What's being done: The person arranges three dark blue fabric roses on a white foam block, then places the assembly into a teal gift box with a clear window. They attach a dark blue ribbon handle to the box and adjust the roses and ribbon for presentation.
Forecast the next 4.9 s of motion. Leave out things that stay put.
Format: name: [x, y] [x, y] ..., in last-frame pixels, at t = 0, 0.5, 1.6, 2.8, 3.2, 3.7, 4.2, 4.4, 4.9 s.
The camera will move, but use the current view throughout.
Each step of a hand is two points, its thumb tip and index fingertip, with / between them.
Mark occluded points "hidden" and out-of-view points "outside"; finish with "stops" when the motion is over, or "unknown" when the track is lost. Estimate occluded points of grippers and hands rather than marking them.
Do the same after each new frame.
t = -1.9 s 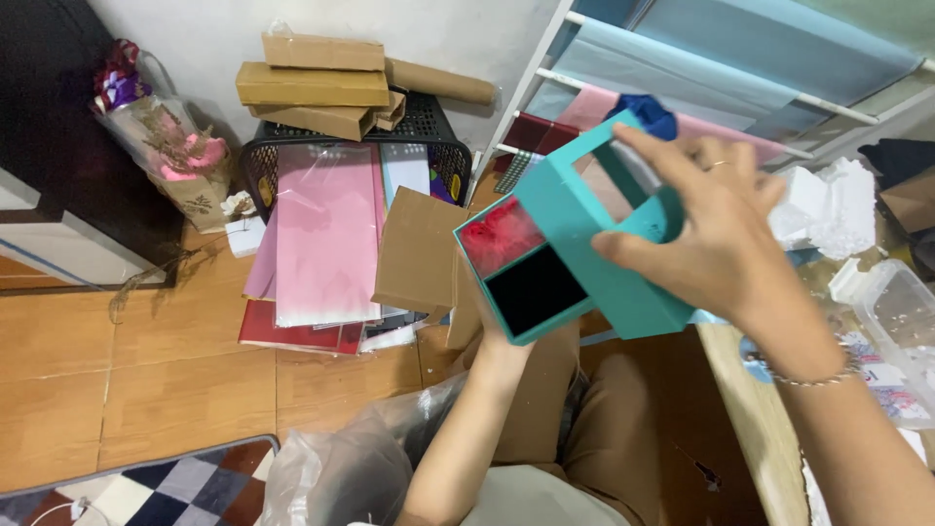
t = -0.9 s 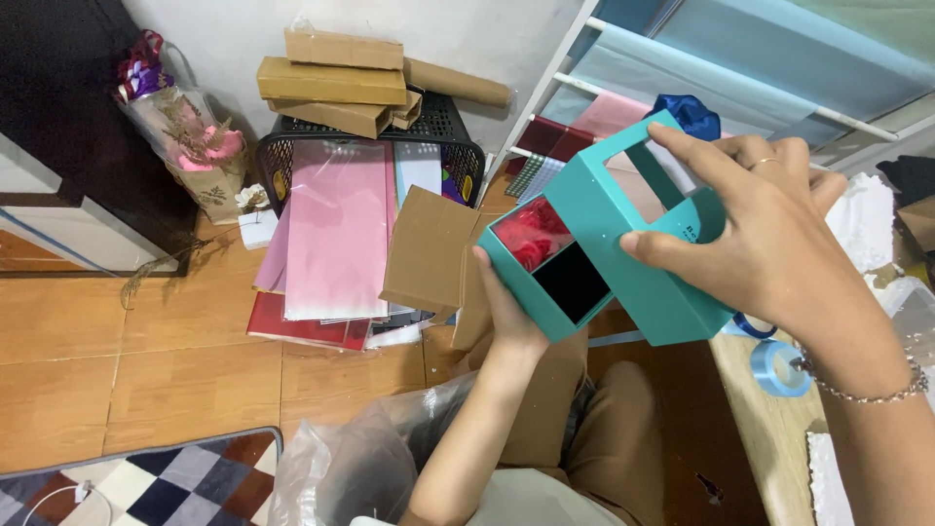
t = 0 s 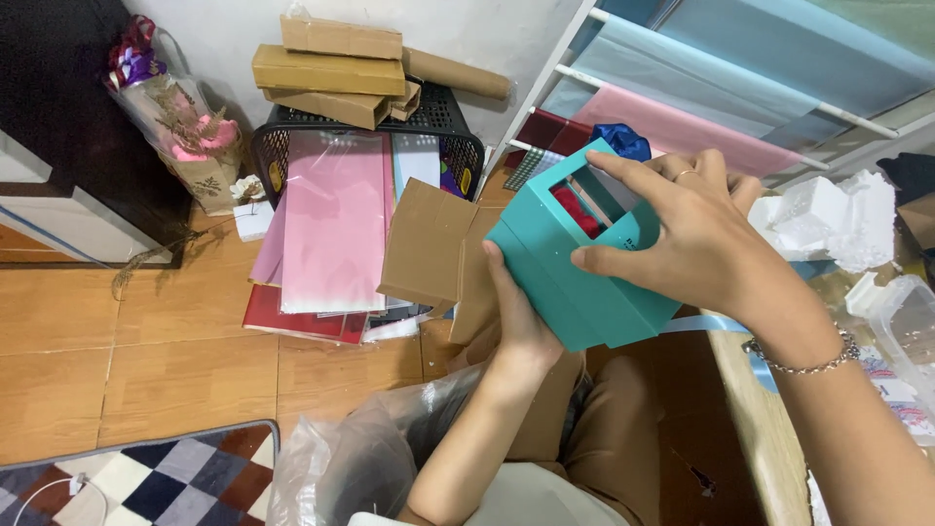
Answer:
teal windowed gift box with blue roses: [596, 241] [586, 243] [573, 257] [695, 273] [805, 322] outside [893, 324] [815, 237] [717, 70]
left hand: [482, 243]/[570, 213] [481, 245]/[567, 216] [482, 245]/[566, 218] [614, 279]/[583, 223] [652, 274]/[658, 219] [732, 302]/[715, 244] [838, 320]/[796, 269] [763, 236]/[724, 210] [667, 50]/[653, 61]
right hand: [572, 259]/[582, 164] [563, 260]/[577, 168] [546, 264]/[564, 182] [726, 324]/[692, 291] [816, 391]/[816, 345] outside [900, 368]/outside [739, 322]/outside [749, 228]/[744, 248]

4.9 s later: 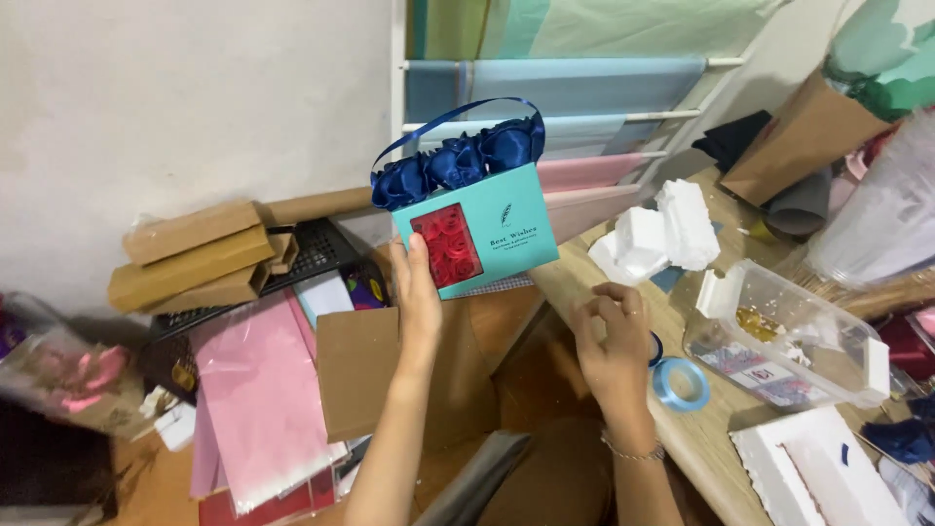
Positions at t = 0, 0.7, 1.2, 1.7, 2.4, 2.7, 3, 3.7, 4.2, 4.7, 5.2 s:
teal windowed gift box with blue roses: [470, 219] [512, 236] [550, 257] [577, 285] [612, 353] [616, 374] [645, 410] [691, 509] [631, 464] outside outside
left hand: [413, 233]/[422, 223] [448, 254]/[468, 250] [500, 261]/[495, 244] [527, 290]/[526, 274] [558, 372]/[526, 312] [564, 382]/[550, 345] [620, 449]/[579, 388] outside/[608, 463] [560, 469]/[566, 413] [651, 521]/[636, 454] outside/[646, 470]
right hand: [578, 308]/[584, 325] [551, 439]/[523, 423] [563, 390]/[563, 352] [692, 354]/[670, 333] [633, 373]/[649, 349] [681, 370]/[715, 334] [674, 430]/[686, 419] outside outside outside outside

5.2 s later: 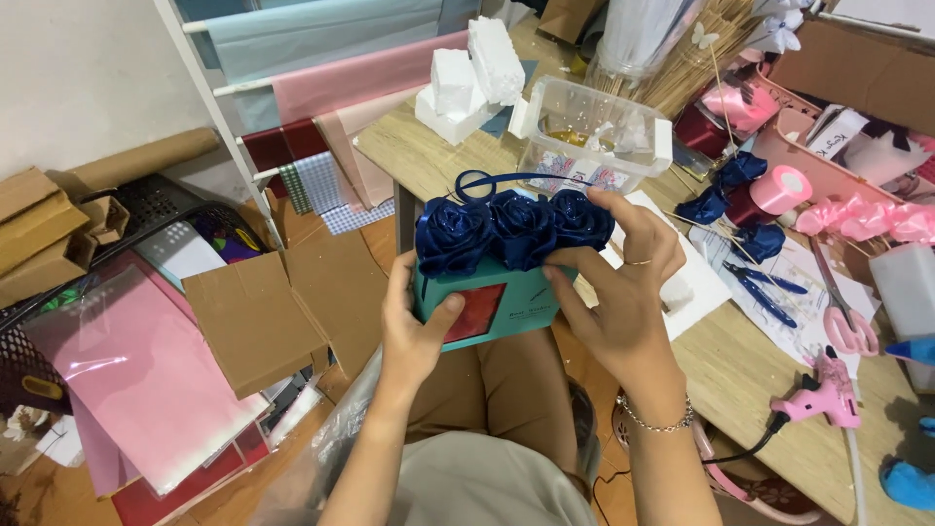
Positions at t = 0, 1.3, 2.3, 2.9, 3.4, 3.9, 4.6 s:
teal windowed gift box with blue roses: [500, 281] [559, 305] [548, 297] [548, 306] [444, 253] [511, 284] [497, 292]
left hand: [460, 292]/[438, 253] [514, 380]/[463, 310] [499, 335]/[454, 267] [496, 342]/[464, 270] [386, 279]/[385, 244] [486, 298]/[452, 260] [503, 316]/[456, 273]
right hand: [555, 264]/[548, 272] [638, 288]/[645, 293] [652, 302]/[662, 301] [646, 305]/[645, 314] [721, 348]/[727, 358] [596, 301]/[594, 297] [524, 289]/[524, 293]

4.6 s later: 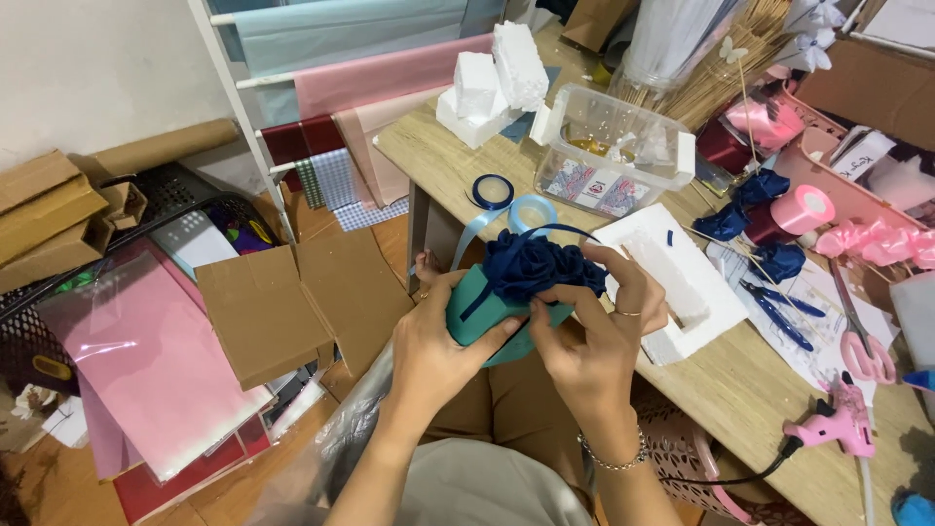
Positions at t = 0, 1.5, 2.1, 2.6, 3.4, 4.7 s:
teal windowed gift box with blue roses: [514, 300] [593, 347] [647, 242] [581, 264] [451, 302] [530, 302]
left hand: [520, 325]/[474, 277] [488, 310]/[537, 311] [543, 283]/[525, 237] [511, 263]/[519, 238] [356, 289]/[415, 266] [464, 311]/[462, 271]
right hand: [542, 298]/[543, 303] [674, 376]/[663, 336] [711, 299]/[691, 265] [657, 298]/[641, 268] [507, 378]/[543, 291] [625, 308]/[596, 259]

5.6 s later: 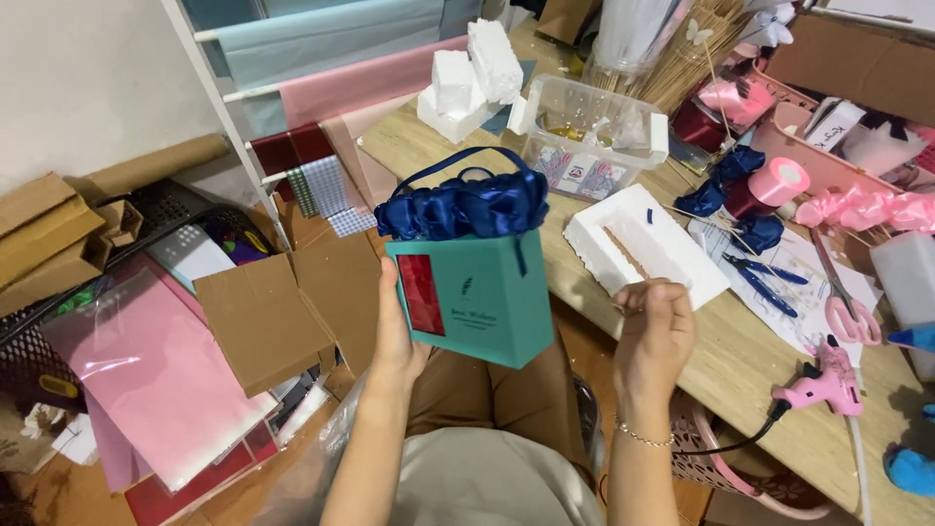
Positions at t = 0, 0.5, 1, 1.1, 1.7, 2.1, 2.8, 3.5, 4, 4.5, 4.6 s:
teal windowed gift box with blue roses: [470, 278] [452, 280] [488, 290] [500, 295] [484, 282] [461, 272] [460, 271] [457, 273] [530, 291] [550, 301] [555, 303]
left hand: [386, 253]/[433, 244] [367, 269]/[417, 249] [420, 305]/[418, 267] [427, 314]/[425, 273] [408, 290]/[414, 250] [374, 268]/[411, 249] [379, 253]/[433, 250] [380, 272]/[403, 254] [444, 295]/[462, 257] [455, 302]/[469, 297] [446, 308]/[464, 309]
right hand: [663, 286]/[645, 300] [645, 281]/[733, 245] [557, 299]/[549, 245] [565, 291]/[564, 252] [602, 288]/[558, 248] [617, 282]/[599, 282] [575, 292]/[566, 245] [566, 292]/[534, 247] [605, 278]/[570, 255] [619, 271]/[575, 263] [624, 266]/[581, 262]

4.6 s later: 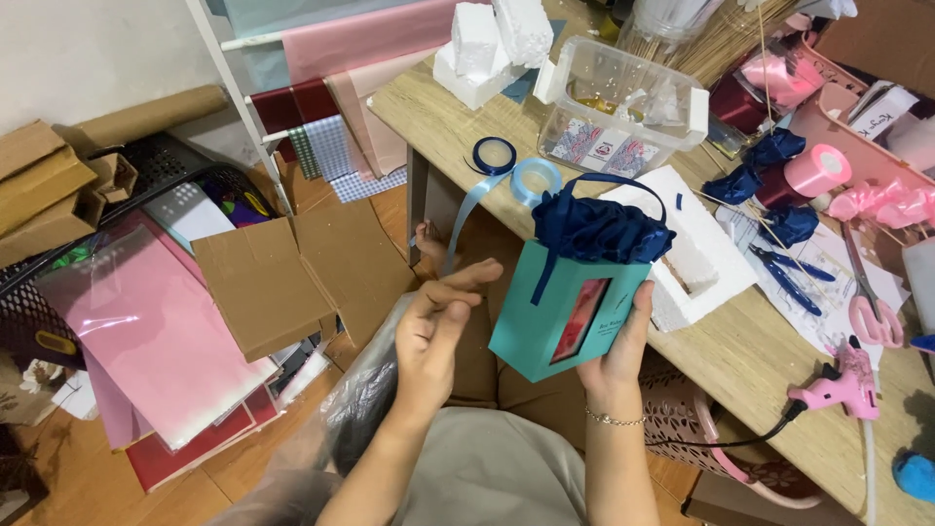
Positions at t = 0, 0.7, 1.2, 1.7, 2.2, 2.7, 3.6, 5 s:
teal windowed gift box with blue roses: [577, 298] [595, 291] [585, 296] [573, 291] [573, 289] [579, 287] [594, 276] [593, 280]
left hand: [464, 303]/[482, 304] [472, 290]/[488, 278] [504, 315]/[505, 295] [479, 302]/[484, 306] [424, 289]/[432, 287] [472, 294]/[463, 263] [472, 307]/[492, 266] [479, 342]/[497, 257]
right hand: [657, 264]/[609, 255] [695, 271]/[642, 274] [688, 272]/[628, 275] [663, 271]/[612, 270] [663, 271]/[615, 268] [669, 272]/[622, 268] [676, 293]/[639, 256] [681, 290]/[638, 265]

